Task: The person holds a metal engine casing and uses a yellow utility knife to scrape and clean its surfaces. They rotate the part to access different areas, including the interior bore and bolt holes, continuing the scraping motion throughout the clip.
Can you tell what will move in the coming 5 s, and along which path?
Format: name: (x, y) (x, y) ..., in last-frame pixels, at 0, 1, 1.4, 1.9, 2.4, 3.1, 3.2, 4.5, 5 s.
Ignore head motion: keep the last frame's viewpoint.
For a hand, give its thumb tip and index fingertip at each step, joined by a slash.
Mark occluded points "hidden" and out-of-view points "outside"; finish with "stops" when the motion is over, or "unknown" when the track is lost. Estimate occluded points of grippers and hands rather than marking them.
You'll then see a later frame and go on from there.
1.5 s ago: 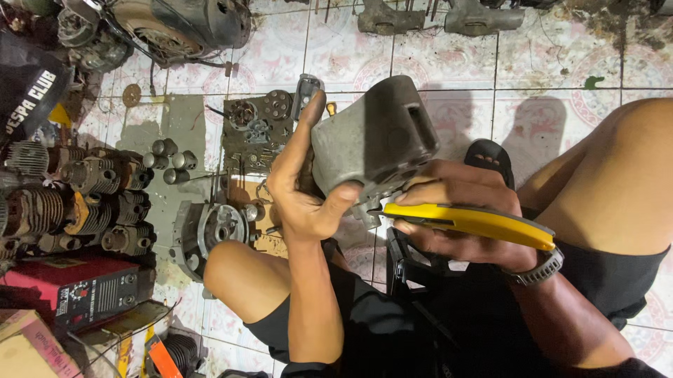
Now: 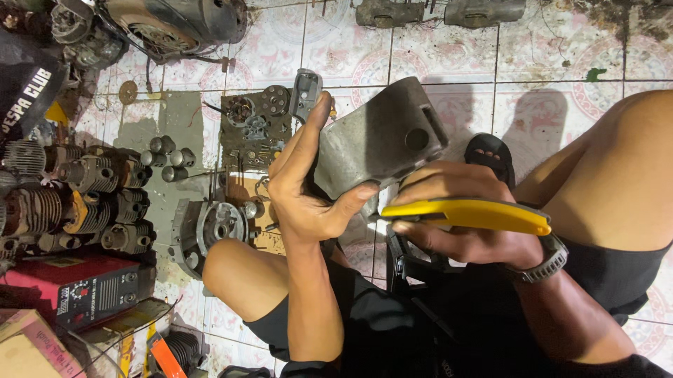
grey metal engine casing: (376, 144) (382, 140) (375, 134) (364, 131) (363, 131) (362, 132) (360, 132) (356, 133) (351, 131)
yellow utility knife: (468, 213) (464, 216) (473, 209) (475, 206) (484, 205) (485, 210) (487, 208) (472, 213) (473, 215)
left hand: (372, 191)/(319, 108) (383, 185)/(323, 106) (372, 178)/(314, 98) (360, 168)/(304, 99) (356, 160)/(302, 97) (353, 154)/(303, 96) (352, 153)/(303, 96) (358, 143)/(297, 102) (354, 139)/(292, 105)
right hand: (402, 234)/(396, 212) (397, 231)/(389, 209) (402, 218)/(397, 198) (402, 209)/(409, 186) (409, 202)/(416, 180) (408, 203)/(415, 181) (409, 203)/(414, 180) (400, 196)/(403, 181) (400, 200)/(403, 185)

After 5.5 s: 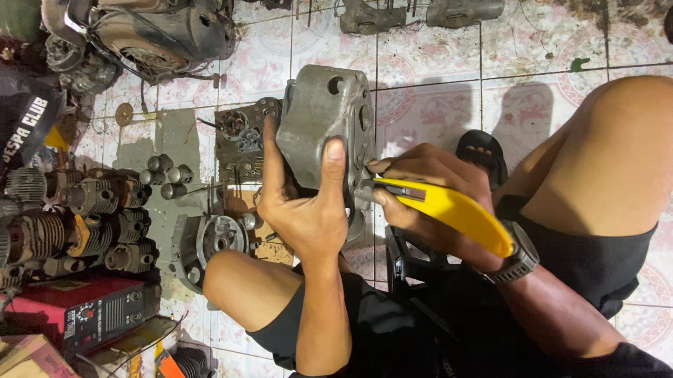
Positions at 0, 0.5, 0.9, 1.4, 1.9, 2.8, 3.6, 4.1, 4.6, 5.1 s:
grey metal engine casing: (328, 142) (329, 140) (329, 142) (333, 141) (320, 138) (313, 140) (313, 138) (313, 139) (320, 138) (321, 138)
yellow utility knife: (449, 208) (446, 207) (452, 215) (453, 218) (469, 241) (451, 232) (446, 226) stops
left hand: (336, 150)/(270, 123) (336, 148)/(268, 125) (323, 146)/(270, 124) (323, 143)/(273, 123) (284, 151)/(271, 150) (316, 171)/(285, 171) (328, 168)/(289, 174) (319, 165)/(277, 162) (317, 165)/(284, 160) (316, 164)/(288, 157)
right hand: (381, 200)/(384, 182) (374, 202)/(379, 188) (381, 199)/(388, 174) (380, 203)/(380, 187) (404, 212)/(422, 187) (390, 207)/(409, 183) (387, 192)/(396, 180) (387, 199)/(404, 178) (386, 202)/(403, 178) (387, 201)/(397, 180)

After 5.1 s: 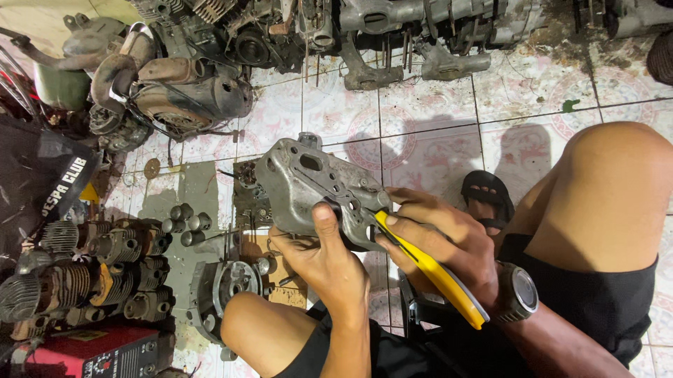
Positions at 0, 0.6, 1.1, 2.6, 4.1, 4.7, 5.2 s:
grey metal engine casing: (323, 192) (322, 191) (335, 193) (334, 195) (324, 199) (336, 196) (333, 193)
yellow utility knife: (434, 268) (436, 265) (441, 275) (482, 281) (454, 279) (475, 231) (469, 227)
left hand: (318, 215)/(296, 209) (319, 212)/(296, 208) (311, 217)/(298, 201) (300, 223)/(293, 198) (299, 229)/(288, 206) (321, 209)/(300, 202) (331, 200)/(300, 190)
right hand: (382, 247)/(388, 227) (382, 245)/(392, 226) (384, 258)/(390, 238) (420, 260)/(435, 240) (393, 265)/(397, 243) (406, 231)/(415, 208) (407, 241)/(400, 219)

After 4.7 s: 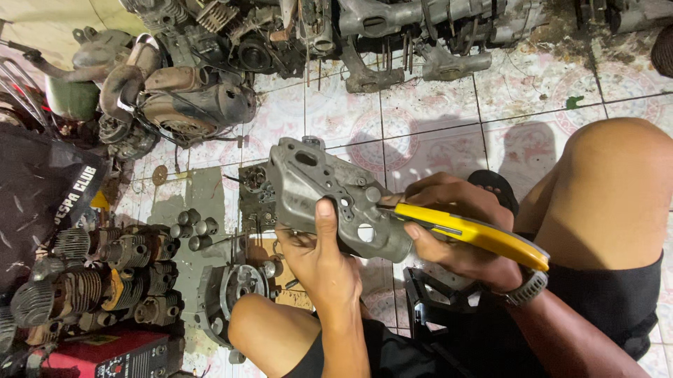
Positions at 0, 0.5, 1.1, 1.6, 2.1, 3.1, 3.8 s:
grey metal engine casing: (336, 200) (334, 197) (336, 198) (329, 196) (321, 195) (322, 195) (329, 190)
yellow utility knife: (473, 231) (466, 227) (468, 224) (466, 235) (454, 243) (448, 250) (483, 230)
left hand: (322, 213)/(302, 206) (331, 203)/(301, 194) (330, 205)/(302, 193) (335, 209)/(298, 203) (335, 210)/(296, 206) (337, 208)/(299, 207) (325, 220)/(295, 197)
right hand: (405, 232)/(414, 209) (406, 242)/(399, 221) (408, 239)/(402, 216) (404, 238)/(401, 214) (393, 241)/(392, 216) (390, 241)/(387, 221) (412, 232)/(413, 211)

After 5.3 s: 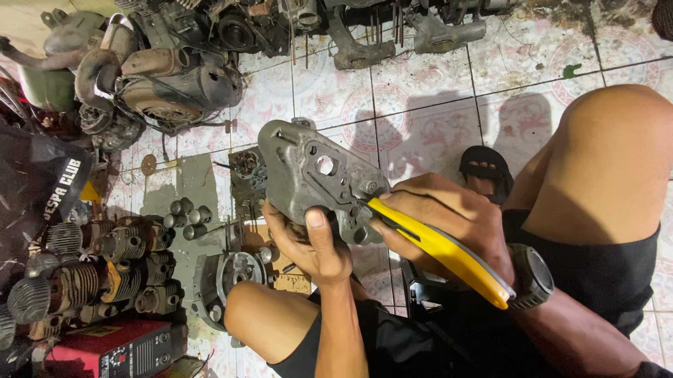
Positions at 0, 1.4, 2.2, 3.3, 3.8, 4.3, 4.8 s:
grey metal engine casing: (321, 182) (347, 199) (346, 207) stops
yellow utility knife: (442, 249) (463, 215) (456, 215) (457, 210) (451, 211) stops
left hand: (314, 219)/(279, 188) (313, 204)/(313, 170) (314, 203)/(319, 173) (316, 205)/(318, 176) (318, 206)/(318, 176) (316, 206)/(318, 177) (314, 209)/(315, 173)
right hand: (373, 231)/(380, 200) (389, 228)/(385, 200) (389, 232)/(382, 203) (388, 224)/(385, 208) (386, 230)/(378, 205) stops

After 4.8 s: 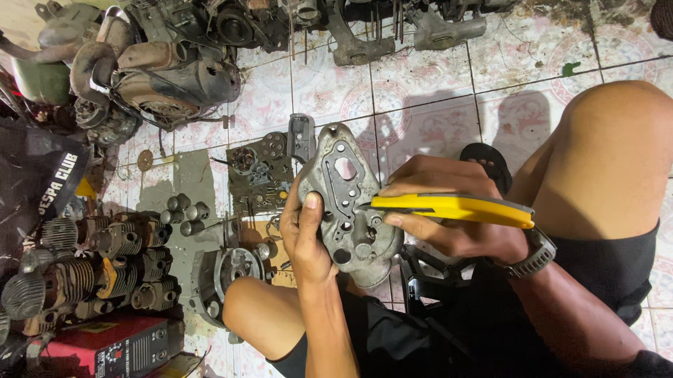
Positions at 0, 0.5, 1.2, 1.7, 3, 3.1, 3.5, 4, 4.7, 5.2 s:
grey metal engine casing: (348, 206) (349, 207) (347, 208) (348, 207) (348, 210) (347, 211) (345, 210) (338, 209) stops
yellow utility knife: (454, 207) (461, 207) (458, 201) (452, 204) (461, 199) (458, 197) (456, 201) (448, 227) (441, 245) (440, 248)
left hand: (315, 203)/(315, 168) (317, 200)/(318, 170) (314, 202)/(312, 168) (314, 200)/(316, 170) (315, 202)/(315, 172) (316, 201)/(316, 171) (312, 198)/(318, 175) (303, 205)/(306, 178) stops
right hand: (388, 225)/(381, 202) (399, 236)/(384, 213) (395, 225)/(388, 208) (390, 218)/(383, 195) (401, 227)/(386, 214) (395, 223)/(387, 204) (394, 223)/(384, 206) (385, 227)/(386, 207) (387, 236)/(388, 213) (384, 235)/(385, 218)

